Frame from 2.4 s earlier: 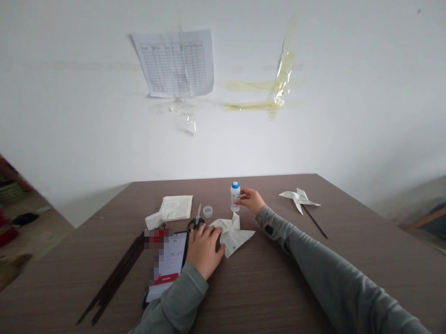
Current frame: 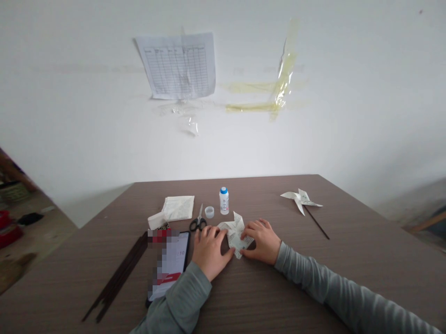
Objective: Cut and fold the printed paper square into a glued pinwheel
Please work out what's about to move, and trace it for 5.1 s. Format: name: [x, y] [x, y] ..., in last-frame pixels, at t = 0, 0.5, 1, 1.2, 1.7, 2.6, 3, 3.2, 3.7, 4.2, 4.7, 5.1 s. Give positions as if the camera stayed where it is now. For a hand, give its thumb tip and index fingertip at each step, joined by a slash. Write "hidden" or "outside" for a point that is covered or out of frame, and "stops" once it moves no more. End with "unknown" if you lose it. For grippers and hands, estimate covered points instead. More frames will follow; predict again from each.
left hand: [227, 248]/[227, 232] [228, 247]/[228, 232] [228, 247]/[228, 232] [228, 247]/[228, 232] [227, 247]/[228, 231] [228, 244]/[231, 233] [228, 243]/[232, 229] [229, 244]/[234, 229] [231, 245]/[237, 232] stops
right hand: [240, 250]/[239, 242] [241, 251]/[241, 244] [241, 250]/[241, 245] [241, 245]/[242, 245] [250, 243]/[240, 241] [244, 234]/[240, 233] [243, 233]/[239, 236] [244, 233]/[239, 235] [243, 233]/[238, 236] [243, 237]/[237, 235] stops

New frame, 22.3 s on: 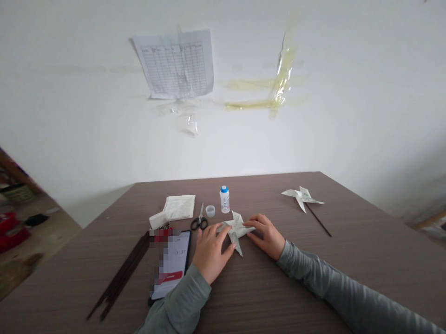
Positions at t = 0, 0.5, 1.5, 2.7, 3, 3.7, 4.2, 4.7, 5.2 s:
left hand: [227, 243]/[231, 228] [174, 222]/[180, 223] [160, 224]/[164, 231] [180, 219]/[183, 225] [216, 221]/[219, 225] [231, 229]/[234, 232] [232, 232]/[236, 234] [230, 230]/[234, 234] [225, 222]/[231, 222]
right hand: [247, 233]/[240, 227] [256, 228]/[250, 225] [256, 228]/[249, 228] [255, 225]/[248, 224] [241, 226]/[237, 225] [236, 231]/[237, 234] [236, 232]/[237, 234] [238, 229]/[239, 232] [243, 228]/[244, 231]

